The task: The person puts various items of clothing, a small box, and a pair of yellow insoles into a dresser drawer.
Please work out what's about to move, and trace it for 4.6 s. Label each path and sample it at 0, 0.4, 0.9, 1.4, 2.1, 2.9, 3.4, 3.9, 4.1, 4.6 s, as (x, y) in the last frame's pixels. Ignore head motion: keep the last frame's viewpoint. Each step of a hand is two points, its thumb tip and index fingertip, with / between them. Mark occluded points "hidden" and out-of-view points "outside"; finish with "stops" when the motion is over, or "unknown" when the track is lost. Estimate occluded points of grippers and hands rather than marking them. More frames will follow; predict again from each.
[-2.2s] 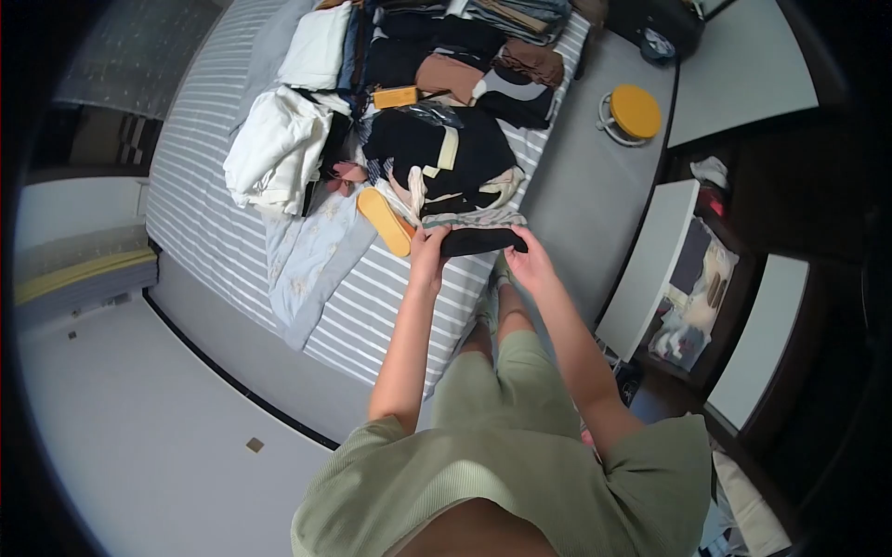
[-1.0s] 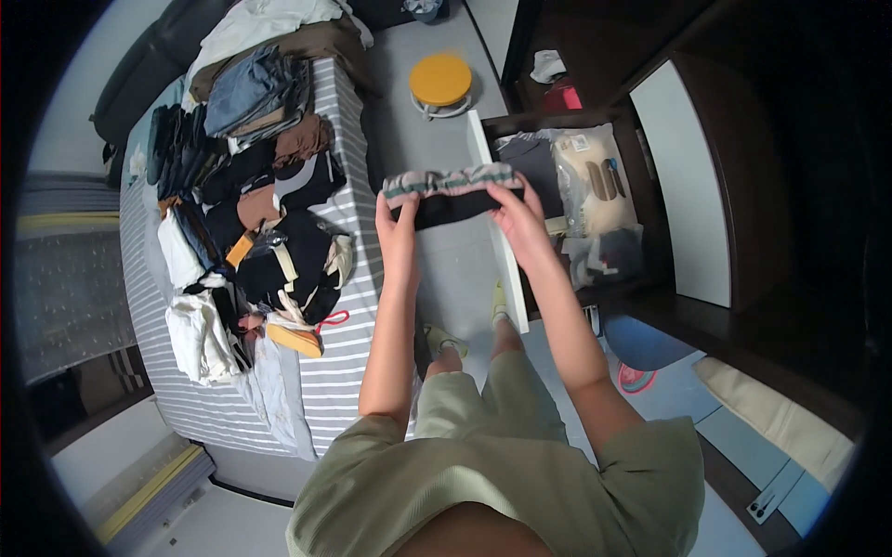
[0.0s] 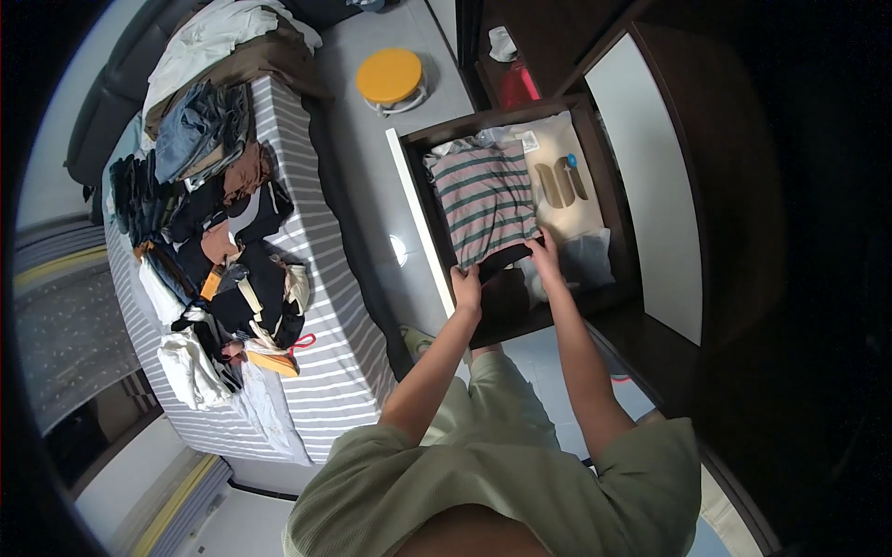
pink and green striped garment with black hem: (488, 203) (488, 207) (468, 201) stops
left hand: (474, 263)/(468, 261) (477, 276)/(462, 269) (450, 276)/(458, 266) (370, 307)/(375, 298) (305, 369)/(304, 361) (289, 365)/(288, 355) (280, 318)/(279, 310) (269, 305)/(277, 305) (275, 301)/(279, 304) (272, 319)/(278, 320)
right hand: (525, 239)/(534, 226) (526, 250)/(547, 230) (477, 259)/(481, 237) (394, 289)/(388, 278) (305, 356)/(300, 353) (288, 338)/(283, 335) (265, 296)/(257, 285) (266, 292)/(255, 278) (260, 284)/(252, 278) (263, 308)/(269, 289)

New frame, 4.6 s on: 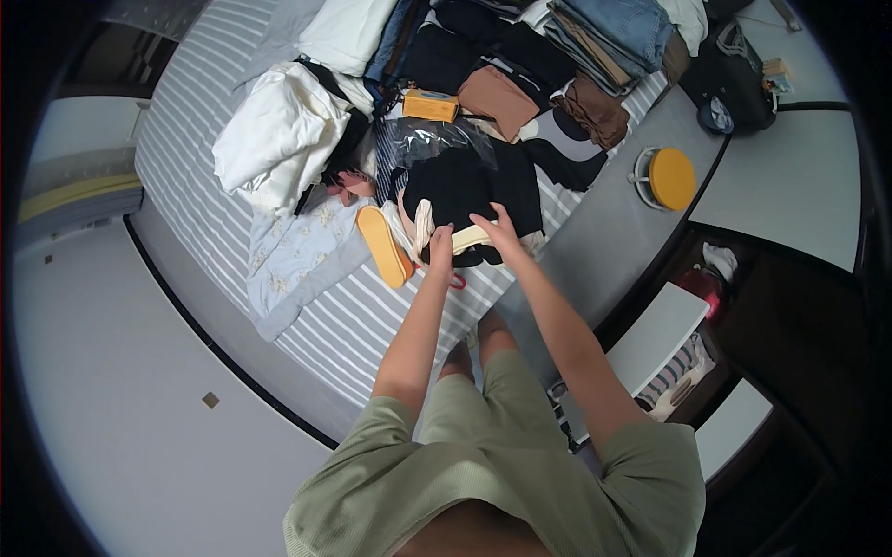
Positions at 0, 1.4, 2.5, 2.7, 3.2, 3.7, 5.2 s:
black garment with cream trim: (457, 195) (560, 382) (710, 389) (684, 374) stops
left hand: (450, 224)/(454, 231) (544, 376)/(540, 363) (691, 401)/(695, 386) (661, 396)/(662, 383) (653, 395)/(654, 388) (647, 405)/(651, 399) (460, 326)/(466, 319)
right hand: (471, 216)/(486, 201) (561, 385)/(572, 367) (695, 403)/(702, 392) (663, 390)/(672, 385) (654, 404)/(668, 402) (649, 410)/(662, 404) (491, 327)/(488, 317)

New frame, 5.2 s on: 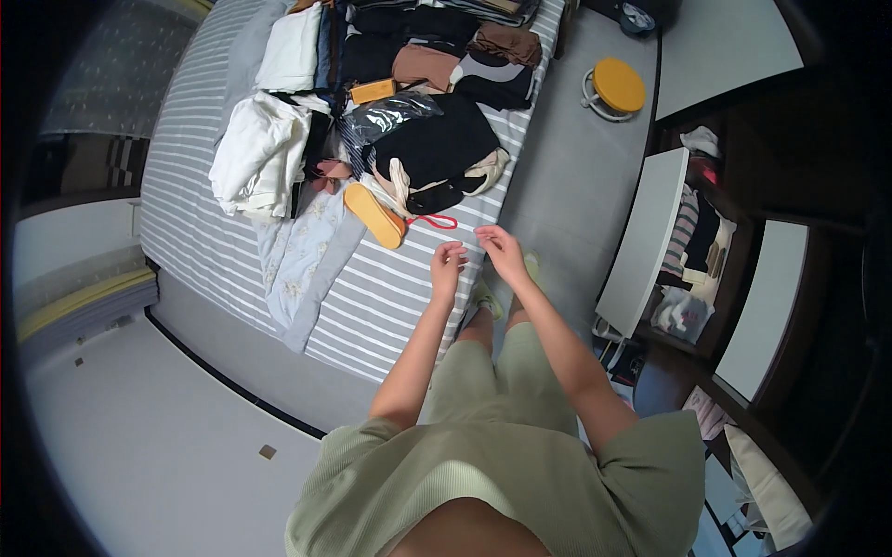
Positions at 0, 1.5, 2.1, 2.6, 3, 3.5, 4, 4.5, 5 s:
plain black garment: (438, 148) (445, 149) (447, 163) (443, 177) (492, 183) (564, 248) (620, 258) (727, 277) (749, 241)
left hand: (457, 250)/(460, 243) (440, 186)/(432, 185) (421, 214)/(414, 207) (423, 226)/(417, 219) (495, 221)/(485, 177) (552, 227)/(556, 217) (631, 249)/(645, 239) (726, 280)/(745, 274) (736, 283)/(752, 278)
right hand: (485, 239)/(478, 231) (489, 175)/(501, 181) (493, 202)/(488, 195) (477, 176)/(478, 177) (498, 212)/(514, 212) (583, 250)/(591, 227) (625, 277)/(632, 267) (731, 281)/(737, 271) (749, 280)/(744, 269)

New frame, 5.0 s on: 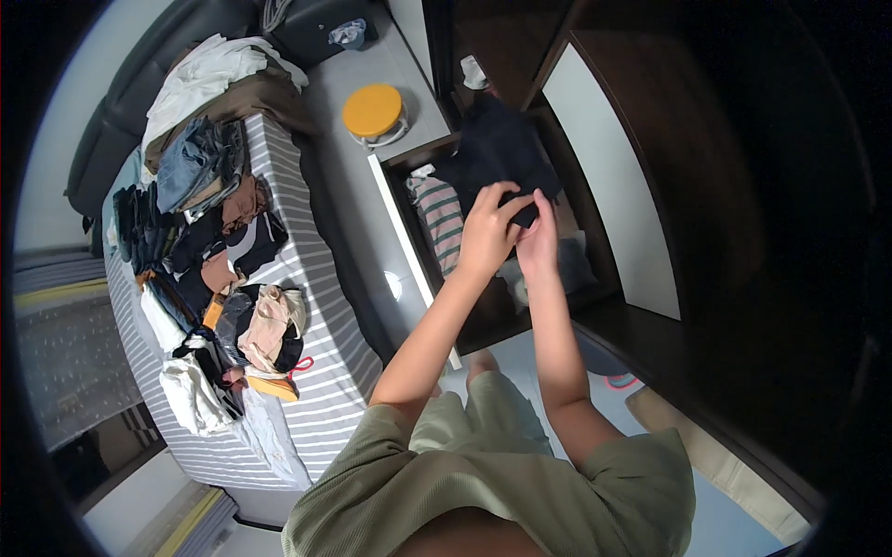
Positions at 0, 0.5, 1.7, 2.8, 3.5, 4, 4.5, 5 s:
plain black garment: (502, 156) (499, 194) stops
pale pink garment: (265, 327) (265, 327) (265, 327) (265, 327) (265, 327) (268, 337) (293, 341) (286, 350)
left hand: (510, 226)/(525, 201) (505, 277)/(515, 246) (404, 312)/(403, 296) (304, 383)/(296, 373) (285, 363)/(280, 354) (275, 342)/(267, 333) (290, 350)/(283, 339) (285, 357)/(275, 345)
right hand: (537, 196)/(532, 186) (518, 252)/(528, 246) (432, 284)/(429, 271) (302, 376)/(295, 372) (290, 322)/(283, 318) (280, 305)/(274, 300) (304, 345)/(298, 342) (303, 340)/(295, 337)

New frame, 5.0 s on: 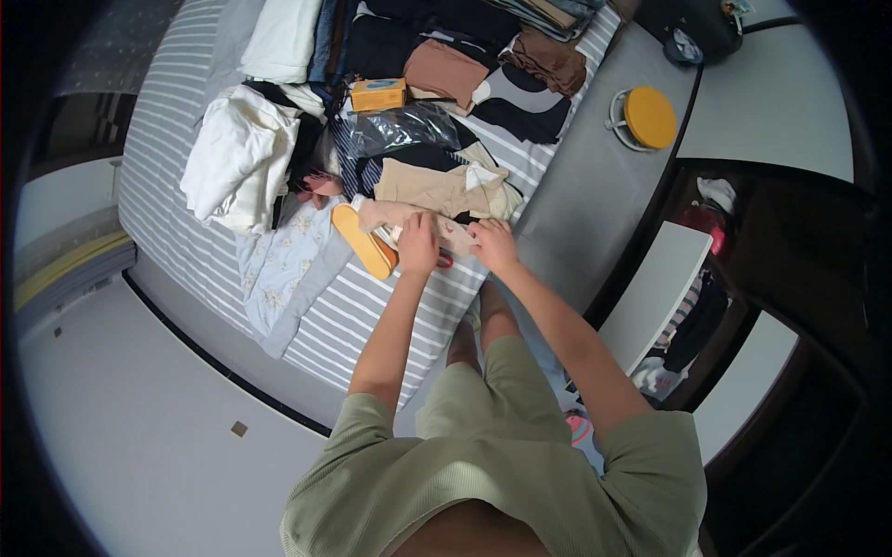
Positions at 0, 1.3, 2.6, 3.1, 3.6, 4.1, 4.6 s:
pale pink garment: (432, 226) (531, 293) (720, 348) (744, 350) (708, 331) stops
left hand: (433, 237)/(435, 215) (513, 285)/(524, 272) (727, 374)/(732, 367) (749, 361)/(751, 353) (679, 360)/(677, 351) (680, 355)/(682, 350) (670, 338)/(674, 337)
right hand: (475, 244)/(473, 235) (524, 327)/(525, 316) (695, 373)/(706, 371) (734, 364)/(739, 366) (686, 363)/(694, 358) (688, 357)/(700, 354) (680, 349)/(692, 341)

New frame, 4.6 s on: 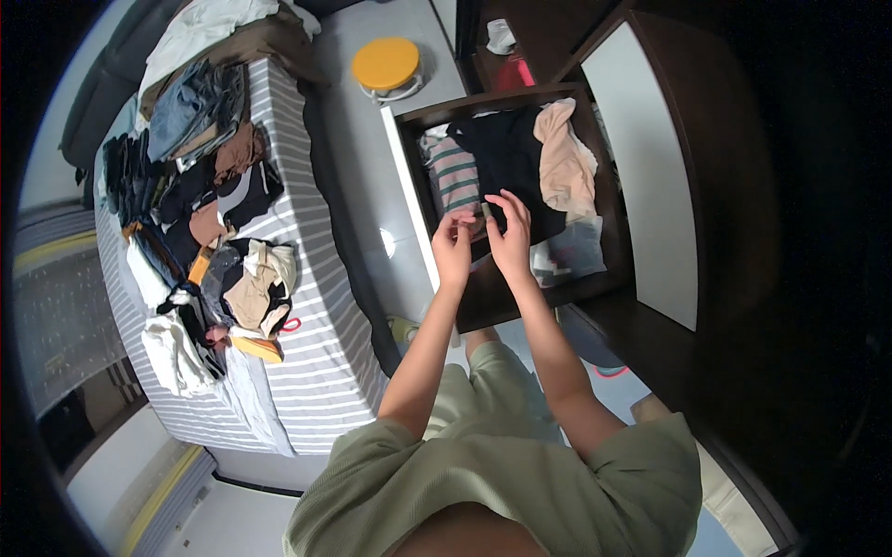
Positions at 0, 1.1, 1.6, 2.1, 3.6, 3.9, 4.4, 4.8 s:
beige underwear: (251, 295) (251, 295) (251, 295) (251, 295) (243, 309) (248, 334) (268, 336) (299, 326)
left hand: (465, 222)/(472, 215) (307, 322)/(308, 314) (295, 346)/(292, 337) (273, 335)/(268, 327) (260, 316)/(266, 319) (260, 341)/(243, 336) (277, 344)/(268, 334) (292, 322)/(290, 317)
right hand: (494, 218)/(493, 198) (310, 321)/(300, 313) (289, 346)/(280, 341) (277, 335)/(272, 333) (269, 323)/(262, 303) (272, 328)/(264, 316) (301, 334)/(289, 322) (336, 327)/(324, 312)

